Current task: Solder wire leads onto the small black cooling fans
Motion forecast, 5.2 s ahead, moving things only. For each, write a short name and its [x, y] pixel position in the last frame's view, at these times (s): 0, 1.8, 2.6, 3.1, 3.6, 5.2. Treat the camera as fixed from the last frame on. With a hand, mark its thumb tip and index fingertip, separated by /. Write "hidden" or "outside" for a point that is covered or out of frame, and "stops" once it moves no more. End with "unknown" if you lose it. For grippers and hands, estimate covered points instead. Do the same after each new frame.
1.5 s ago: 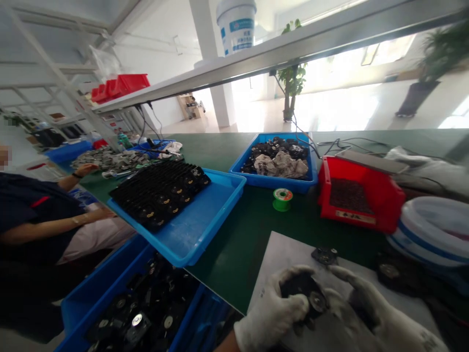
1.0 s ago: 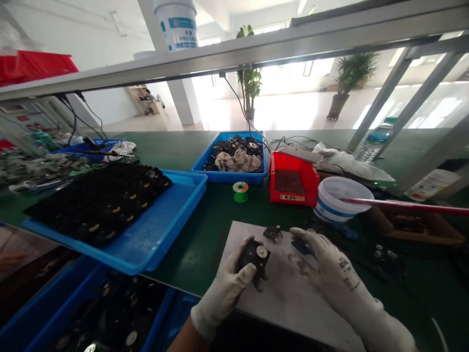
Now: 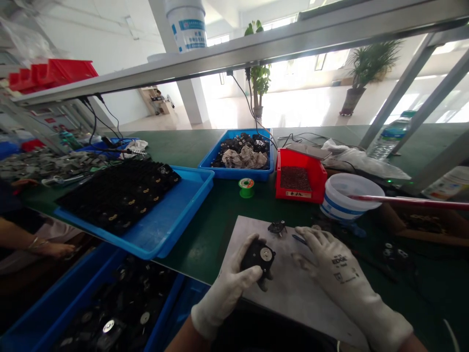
black plastic fan housing with round metal hub: [259, 258] [255, 278] [260, 276] [260, 269] [261, 271] [252, 254]
left hand: [263, 265]/[257, 233] [254, 296]/[252, 255] [258, 288]/[250, 252] [259, 279]/[258, 247] [261, 262]/[271, 248] [247, 237]/[253, 233]
right hand: [300, 249]/[296, 228] [259, 282]/[269, 294] [260, 272]/[275, 285] [258, 267]/[273, 278] [270, 263]/[278, 276] [280, 243]/[288, 261]

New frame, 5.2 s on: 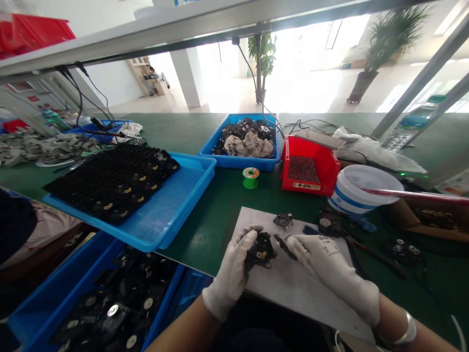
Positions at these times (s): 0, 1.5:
black plastic fan housing with round metal hub: [260, 250] [270, 249]
left hand: [255, 233]/[260, 228] [257, 243]/[264, 224]
right hand: [289, 238]/[296, 256] [283, 244]/[274, 243]

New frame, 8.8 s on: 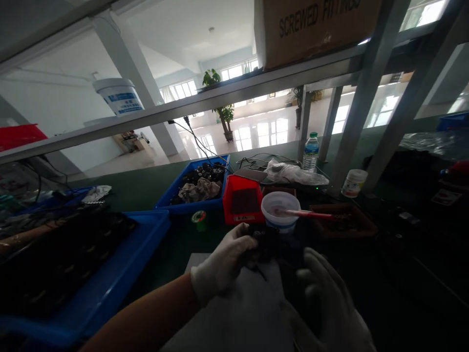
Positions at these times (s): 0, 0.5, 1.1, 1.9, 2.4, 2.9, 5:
black plastic fan housing: [262, 244] [246, 301] [270, 291] [270, 279] [267, 273] [271, 286] [269, 279]
left hand: [260, 243]/[255, 232] [220, 317]/[244, 280] [278, 343]/[278, 264] [283, 310]/[262, 249] [284, 300]/[261, 247] [290, 317]/[268, 256] [287, 312]/[262, 251]
right hand: [289, 294]/[302, 253] [266, 316]/[260, 266] [328, 266]/[323, 249] [343, 228]/[343, 226] [304, 270]/[301, 271] [281, 271]/[280, 274] unknown

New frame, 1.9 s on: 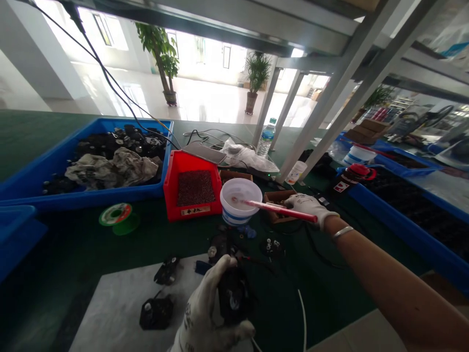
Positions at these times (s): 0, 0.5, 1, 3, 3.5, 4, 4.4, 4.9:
black plastic fan housing: [234, 294] [230, 288] [235, 304] [234, 299] [231, 294] [217, 287] [221, 300] [218, 306]
left hand: [248, 326]/[223, 258] [250, 315]/[222, 255] [257, 333]/[233, 268] [254, 332]/[226, 264] [243, 303]/[218, 256] [246, 308]/[201, 251] [245, 314]/[207, 269] [242, 321]/[206, 272]
right hand: [286, 212]/[286, 210] [271, 274]/[267, 275] [247, 283]/[244, 283] unknown

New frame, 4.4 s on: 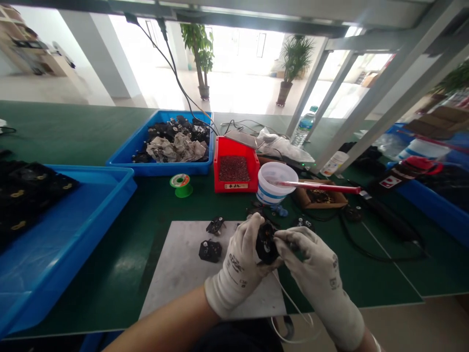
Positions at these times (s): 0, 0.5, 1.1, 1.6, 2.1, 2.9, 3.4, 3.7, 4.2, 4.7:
black plastic fan housing: [267, 243] [266, 245] [268, 245] [272, 239] [275, 235] [266, 227] [263, 228] [263, 227] stops
small brass contact: hidden hidden [270, 237] [274, 231] [275, 227] [266, 221] [263, 222] [262, 220] stops
left hand: [285, 258]/[259, 216] [284, 259]/[259, 218] [289, 271]/[263, 221] [279, 256]/[272, 231] [275, 249]/[267, 231] [268, 239]/[263, 227] [265, 239]/[261, 228] [264, 238]/[256, 220] [264, 235]/[249, 213] [261, 236]/[253, 219]
right hand: [280, 237]/[276, 238] [280, 239]/[273, 237] [294, 238]/[283, 224] [285, 228]/[276, 218] [286, 223]/[277, 217] [282, 226]/[278, 214] [279, 225]/[275, 215] [275, 226]/[274, 214] [283, 235]/[282, 214] [275, 235]/[274, 217]

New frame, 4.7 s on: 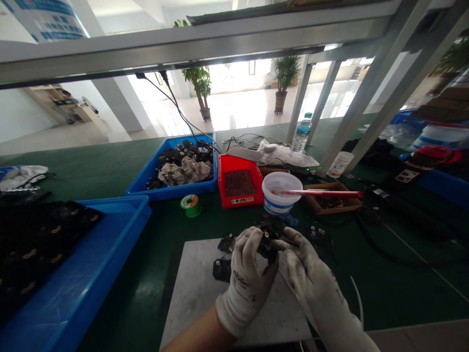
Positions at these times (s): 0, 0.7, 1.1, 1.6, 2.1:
black plastic fan housing: [267, 241] [269, 242] [277, 245] stops
small brass contact: [266, 234] [270, 233] [279, 237] stops
left hand: [270, 251]/[259, 234] [273, 249]/[256, 226] [277, 254]/[262, 229] stops
right hand: [284, 249]/[282, 229] [322, 227]/[317, 216] [320, 196]/[320, 194] [315, 196]/[317, 194] [331, 192]/[328, 193]

